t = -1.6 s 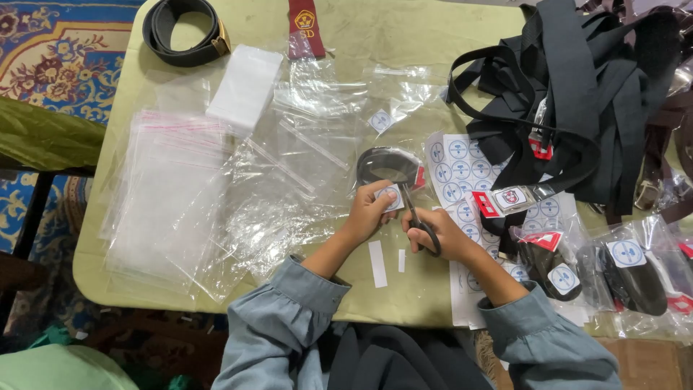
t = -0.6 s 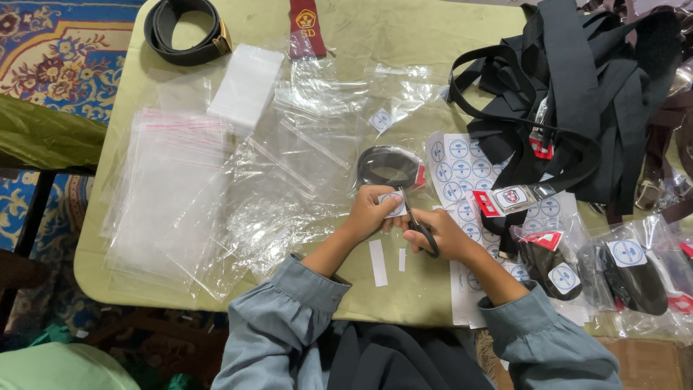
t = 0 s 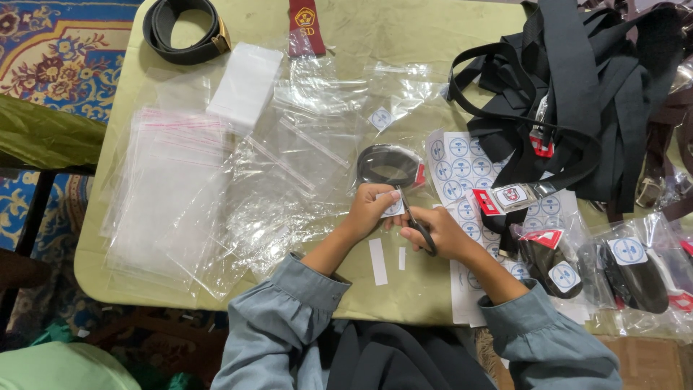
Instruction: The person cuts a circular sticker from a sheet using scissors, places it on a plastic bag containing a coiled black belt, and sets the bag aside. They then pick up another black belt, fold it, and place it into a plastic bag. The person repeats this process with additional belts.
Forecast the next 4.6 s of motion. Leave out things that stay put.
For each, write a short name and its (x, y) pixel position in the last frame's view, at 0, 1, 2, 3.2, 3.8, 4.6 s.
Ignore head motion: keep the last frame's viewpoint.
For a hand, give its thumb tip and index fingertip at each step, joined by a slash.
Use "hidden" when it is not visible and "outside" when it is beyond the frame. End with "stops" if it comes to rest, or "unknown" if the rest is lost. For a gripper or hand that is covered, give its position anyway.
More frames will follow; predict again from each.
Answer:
white sticker with round blue logo: (392, 204) (390, 199) (386, 196) (384, 193) (394, 215) (391, 218)
left hand: (400, 194)/(401, 207) (396, 191)/(397, 202) (388, 183)/(388, 193) (389, 182)/(389, 191) (415, 212)/(402, 218) (409, 216)/(391, 221)
right hand: (399, 230)/(403, 231) (401, 227)/(403, 230) (401, 228)/(403, 231) (400, 228)/(404, 232) (407, 241)/(409, 239) (406, 244)/(412, 243)

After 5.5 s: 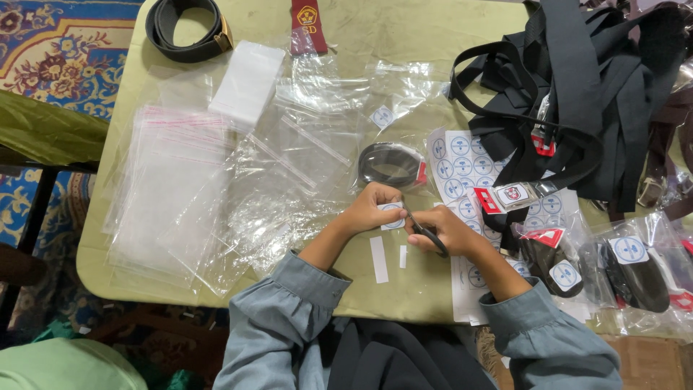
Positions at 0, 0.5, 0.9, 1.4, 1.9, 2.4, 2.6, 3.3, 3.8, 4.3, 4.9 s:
white sticker with round blue logo: (392, 216) (392, 216) (394, 216) (393, 210) (393, 207) (391, 203) (389, 198) (389, 199) (387, 196) stops
left hand: (410, 212)/(392, 217) (409, 212)/(394, 218) (410, 211)/(395, 218) (408, 208)/(395, 212) (406, 205)/(398, 208) (405, 200)/(399, 199) (403, 196)/(398, 197) (403, 197)/(397, 197) (402, 195)/(397, 194) stops

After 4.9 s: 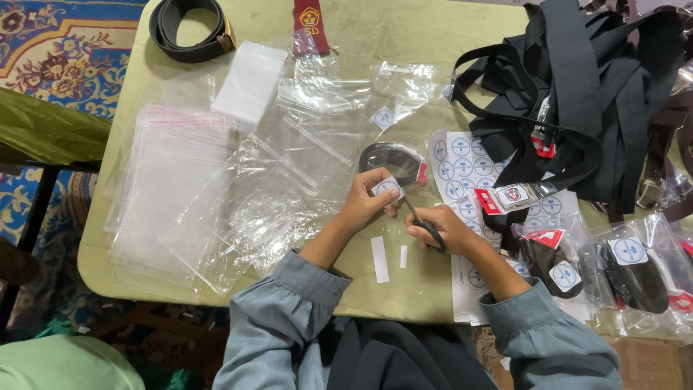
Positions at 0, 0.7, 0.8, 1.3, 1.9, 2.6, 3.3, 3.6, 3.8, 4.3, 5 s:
white sticker with round blue logo: (388, 192) (388, 192) (390, 192) (392, 199) (394, 203) (393, 201) (390, 192) (390, 189) (389, 190) (389, 191) (395, 208)
left hand: (401, 191)/(396, 191) (402, 193)/(399, 191) (403, 195)/(400, 192) (402, 192)/(401, 199) (407, 197)/(404, 203) (404, 195)/(404, 199) (399, 191)/(394, 197) (399, 189)/(395, 197) (399, 189)/(393, 197) (399, 187)/(392, 199) (407, 208)/(397, 216)

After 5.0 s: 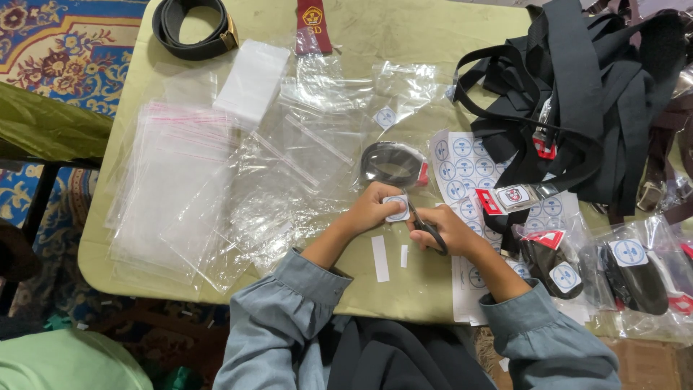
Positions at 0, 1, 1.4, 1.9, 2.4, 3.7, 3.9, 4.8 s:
black-handled scissors: (422, 224) (421, 223) (421, 223) (421, 222) (420, 222) (463, 184) (478, 171) (468, 164)
white sticker with round blue logo: (396, 208) (395, 206) (395, 205) (394, 203) (391, 192) (396, 185) (397, 181) (418, 197)
left hand: (408, 207)/(398, 215) (407, 206)/(396, 213) (406, 202)/(397, 209) (404, 200)/(398, 205) (401, 194)/(393, 203) (394, 185)/(400, 196) (393, 181)/(409, 186) (412, 195)/(418, 192)
right hand: (406, 236)/(411, 237) (406, 232)/(412, 238) (406, 230)/(409, 233) (406, 230)/(409, 233) (407, 228)/(409, 231) (442, 190)/(473, 181) (459, 178)/(491, 164) (437, 190)/(436, 175)

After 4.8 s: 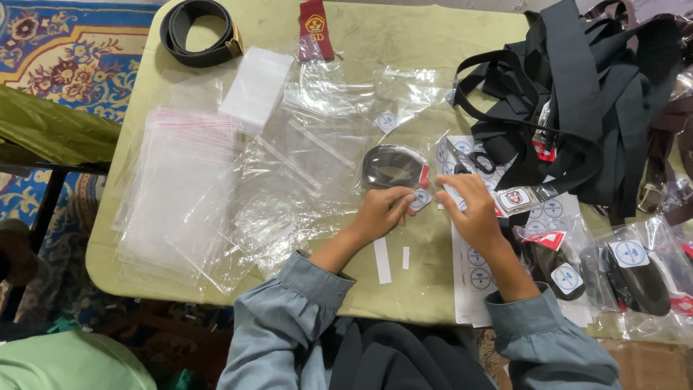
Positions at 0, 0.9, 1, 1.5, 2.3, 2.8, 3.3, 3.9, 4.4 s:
white sticker with round blue logo: (419, 199) (460, 170) (495, 147) (465, 157) (433, 190) (412, 192) (394, 192) (407, 189) (401, 190)
clear bag with coiled black belt: (394, 169) (392, 175) (382, 186) (358, 187) (374, 195) (382, 201) (385, 204) stops
left hand: (413, 198)/(419, 194) (386, 190)/(391, 190) (371, 197)/(375, 199) (346, 151)/(351, 147) (365, 161)/(376, 157) (371, 167)/(385, 165) (376, 171)/(390, 168) stops
right hand: (437, 192)/(436, 178) (471, 176)/(472, 170) (497, 171)/(504, 152) (493, 173)/(478, 157) (446, 197)/(442, 186) (439, 208)/(424, 190) (425, 217)/(402, 185) (420, 211)/(408, 197) (425, 216)/(399, 190)

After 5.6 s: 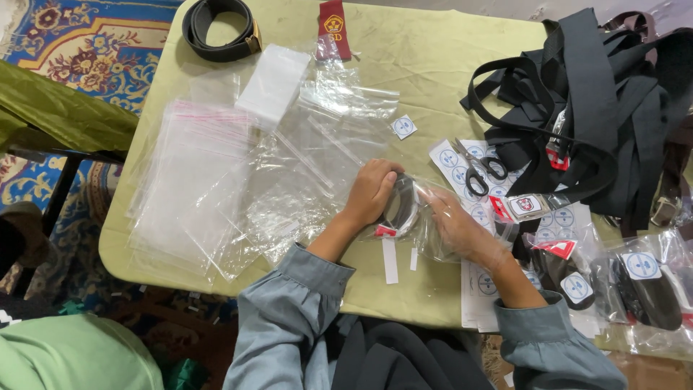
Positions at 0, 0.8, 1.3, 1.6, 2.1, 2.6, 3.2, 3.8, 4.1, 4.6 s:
white sticker with round blue logo: (420, 193) (415, 190) (410, 188) (417, 192) (414, 192) (407, 195) (409, 189) (406, 179) stops
right hand: (429, 213)/(417, 189) (413, 244)/(411, 192) (412, 251)/(413, 189) (421, 228)/(412, 192) (410, 242)/(413, 191) (416, 232)/(406, 199) (412, 226)/(409, 195) (406, 223)/(410, 188) (407, 221)/(406, 188) (412, 225)/(409, 184)

